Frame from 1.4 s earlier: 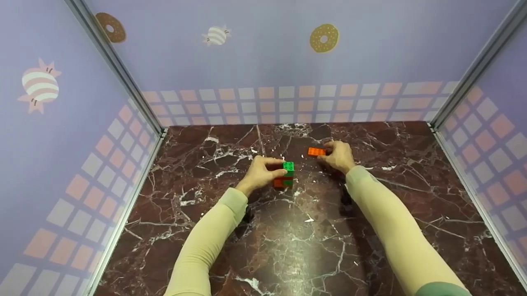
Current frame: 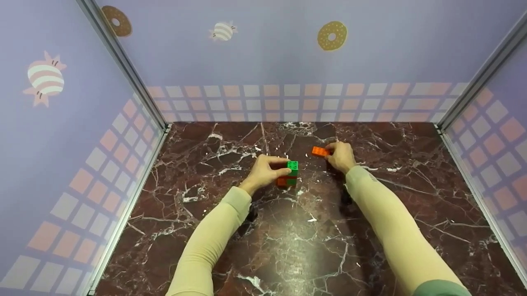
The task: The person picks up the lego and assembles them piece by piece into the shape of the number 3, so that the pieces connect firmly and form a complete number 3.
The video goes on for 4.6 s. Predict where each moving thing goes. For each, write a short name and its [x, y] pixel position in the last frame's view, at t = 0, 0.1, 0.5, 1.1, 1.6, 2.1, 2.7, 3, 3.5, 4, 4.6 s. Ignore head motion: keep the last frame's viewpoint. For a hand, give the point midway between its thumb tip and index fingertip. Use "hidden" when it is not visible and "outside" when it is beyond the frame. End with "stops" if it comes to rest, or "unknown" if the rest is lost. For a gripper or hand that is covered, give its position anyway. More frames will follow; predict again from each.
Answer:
orange lego brick: [320, 152] [320, 152] [320, 151] [319, 150] [318, 151] [314, 151] [312, 151] [308, 152] [303, 152] [297, 152] [292, 154]
left hand: [287, 163] [287, 162] [287, 163] [288, 162] [288, 162] [288, 162] [288, 162] [288, 161] [287, 158] [282, 153] [280, 149]
right hand: [323, 149] [323, 149] [323, 148] [322, 148] [321, 149] [318, 149] [315, 150] [312, 150] [306, 150] [300, 150] [294, 152]

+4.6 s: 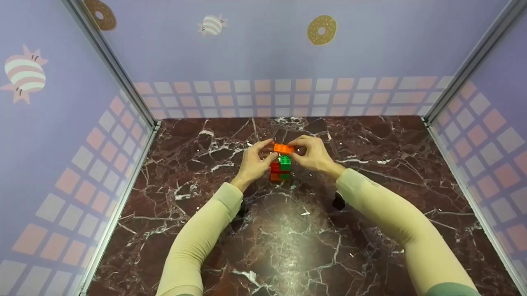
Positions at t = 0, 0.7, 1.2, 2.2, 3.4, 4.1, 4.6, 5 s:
left hand: [272, 144] [272, 147] [271, 151] [272, 153] stops
right hand: [287, 147] [283, 150] [282, 153] [284, 155] [284, 156] stops

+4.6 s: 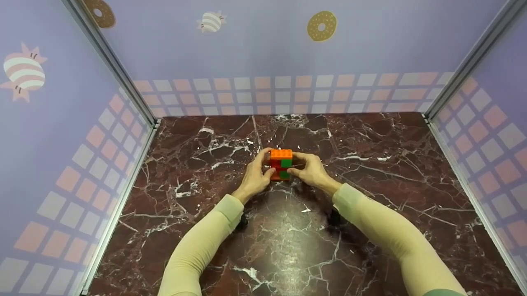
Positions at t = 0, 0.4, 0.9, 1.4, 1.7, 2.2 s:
orange lego brick: [282, 154] [282, 150] [284, 147] [286, 147] [288, 147] [291, 147]
green, red and orange lego stack: [282, 169] [283, 167] [285, 166] [287, 166] [290, 165] [293, 166]
right hand: [284, 159] [285, 157] [287, 154] [290, 151] [293, 152] [296, 153]

